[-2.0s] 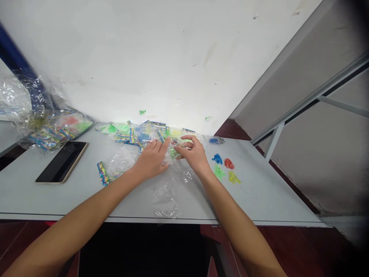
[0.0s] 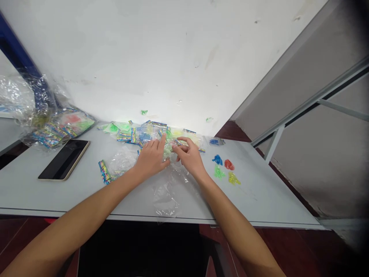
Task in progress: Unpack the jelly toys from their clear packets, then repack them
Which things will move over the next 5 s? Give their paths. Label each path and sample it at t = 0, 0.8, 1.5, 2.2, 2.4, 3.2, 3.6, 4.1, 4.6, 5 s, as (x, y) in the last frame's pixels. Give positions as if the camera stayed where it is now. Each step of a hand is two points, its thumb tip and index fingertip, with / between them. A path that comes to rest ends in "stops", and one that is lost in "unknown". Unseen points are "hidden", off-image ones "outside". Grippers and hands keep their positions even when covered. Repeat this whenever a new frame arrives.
green jelly toy: (169, 150) (167, 152) (169, 150) (167, 154) (167, 153) (164, 155) (168, 156) (165, 153) (163, 157) (163, 159)
clear packet with printed header: (168, 155) (167, 155) (169, 155) (166, 157) (167, 156) (163, 157) (162, 159) (162, 159) (160, 163) (160, 164)
left hand: (167, 156)/(167, 134) (169, 157)/(167, 135) (171, 162)/(170, 135) (170, 161)/(171, 135) (169, 160)/(169, 133) (169, 160)/(168, 133) (168, 150)/(166, 146) (169, 144)/(165, 148) (166, 139)/(163, 148) (168, 142)/(167, 149)
right hand: (174, 145)/(176, 139) (171, 148)/(169, 147) (174, 146)/(173, 145) (172, 147)/(170, 146) (171, 148)/(170, 147) (168, 150)/(166, 152) (173, 147)/(173, 138) (174, 145)/(173, 143) (171, 149)/(168, 147) (169, 149)/(169, 145)

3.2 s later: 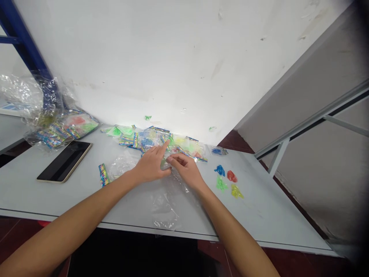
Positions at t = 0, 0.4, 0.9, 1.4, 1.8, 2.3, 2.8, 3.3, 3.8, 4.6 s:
green jelly toy: (165, 162) (169, 164) (166, 160) (164, 164) (164, 166) (159, 169) (166, 157) (180, 142) stops
clear packet with printed header: (164, 164) (163, 166) (163, 166) (161, 170) (161, 172) (154, 174) (163, 158) (180, 140) stops
left hand: (170, 168)/(170, 140) (170, 158)/(168, 154) (171, 152)/(167, 156) (169, 147)/(165, 155) (170, 150)/(169, 156) (169, 152)/(163, 159) (158, 138)/(153, 150) (154, 145)/(150, 151) (119, 162)/(108, 162) (122, 170)/(103, 175)
right hand: (170, 158)/(167, 160) (176, 155)/(175, 146) (176, 153)/(176, 151) (173, 157)/(170, 154) (171, 157)/(171, 152) (171, 160)/(168, 159) (177, 155)/(176, 152) (183, 154)/(183, 148) (190, 155)/(188, 158) (226, 169)/(223, 165)

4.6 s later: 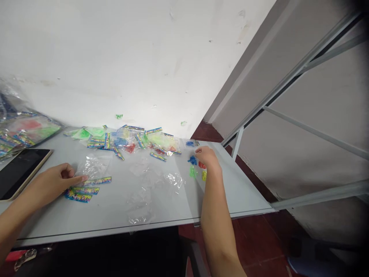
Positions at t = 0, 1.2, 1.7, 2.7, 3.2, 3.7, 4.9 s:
blue jelly toy: (193, 160) (171, 143) (145, 162) (140, 157) stops
small clear plastic wrapper: hidden (135, 154) (140, 158) (136, 148) (137, 151) (139, 155) (142, 157)
left hand: (90, 173)/(68, 182) (138, 149)/(134, 151) (140, 150)/(141, 155) (130, 143)/(133, 142) (133, 145)/(138, 145) (139, 147)/(142, 148) (145, 160)/(142, 159)
right hand: (196, 158)/(194, 155) (174, 140)/(174, 138) (147, 158)/(142, 157) (144, 156)/(144, 148) (145, 153)/(146, 151) (146, 151)/(149, 151) (143, 154)/(149, 145)

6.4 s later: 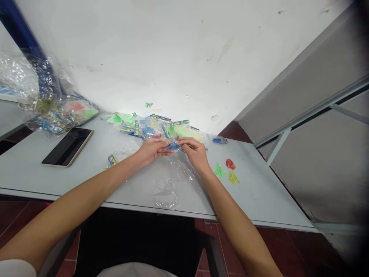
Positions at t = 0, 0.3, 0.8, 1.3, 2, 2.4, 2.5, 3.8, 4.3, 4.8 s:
clear packet with printed header: hidden hidden (120, 156) (120, 156) (120, 156) (120, 156) (120, 156) (120, 156) (120, 156) (123, 165)
left hand: (172, 142)/(171, 144) (172, 142)/(170, 145) (176, 148)/(171, 150) (174, 146)/(172, 149) (170, 136)/(169, 144) (170, 143)/(167, 140) (171, 143)/(168, 141) (168, 136)/(165, 137) (115, 156)/(111, 153) (118, 158)/(108, 160)
right hand: (183, 145)/(178, 145) (184, 139)/(180, 137) (177, 142)/(176, 144) (181, 140)/(180, 142) (178, 147)/(173, 144) (175, 150)/(176, 134) (173, 149)/(178, 132) (180, 143)/(182, 132) (177, 147)/(175, 137) (176, 151)/(171, 148)

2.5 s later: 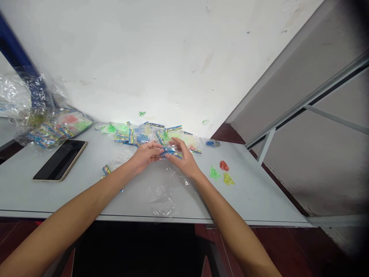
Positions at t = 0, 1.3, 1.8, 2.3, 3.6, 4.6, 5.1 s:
blue jelly toy: (168, 152) (168, 151) (162, 154) (162, 155) (151, 164) stops
small clear plastic wrapper: (167, 153) (167, 152) (162, 155) (162, 155) (151, 165) stops
clear packet with printed header: (114, 165) (114, 165) (114, 165) (118, 175) (145, 153) (150, 161) (149, 157)
left hand: (164, 150)/(162, 148) (161, 143)/(159, 144) (110, 166)/(106, 164) (112, 168)/(102, 171) (151, 139)/(149, 139) (156, 150)/(157, 144) (154, 144)/(158, 143)
right hand: (167, 155)/(171, 138) (173, 150)/(175, 139) (171, 153)/(168, 144) (171, 157)/(165, 154) (158, 165)/(157, 165) (156, 174)/(156, 173) (159, 167)/(160, 166)

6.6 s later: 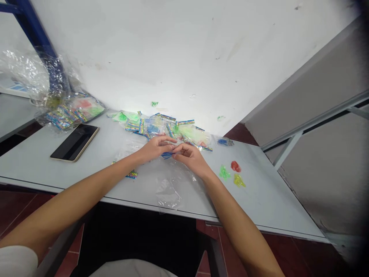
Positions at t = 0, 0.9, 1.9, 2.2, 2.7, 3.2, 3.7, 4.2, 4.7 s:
blue jelly toy: (167, 155) (170, 154) (183, 142) (183, 145) (177, 144) (169, 147) (170, 149) (171, 149) (173, 153)
small clear plastic wrapper: (167, 155) (170, 155) (181, 143) (181, 145) (177, 144) (169, 147) (170, 149) (171, 149) (173, 153)
clear packet with printed header: (169, 148) (170, 151) (169, 146) (169, 146) (171, 148) (168, 148) (170, 148) (171, 148) (167, 161)
left hand: (176, 148)/(179, 143) (174, 159)/(180, 137) (162, 150)/(170, 131) (161, 149)/(168, 130) (167, 154)/(172, 134) (168, 152)/(171, 132) (172, 154)/(175, 133) (178, 159)/(176, 133) (179, 142)/(176, 151)
right hand: (172, 155)/(174, 154) (176, 154)/(178, 153) (187, 139)/(190, 139) (187, 141)/(188, 141) (183, 141)/(187, 144) (177, 145)/(175, 147) (175, 146)/(172, 150) (180, 142)/(177, 145) (182, 142)/(179, 143)

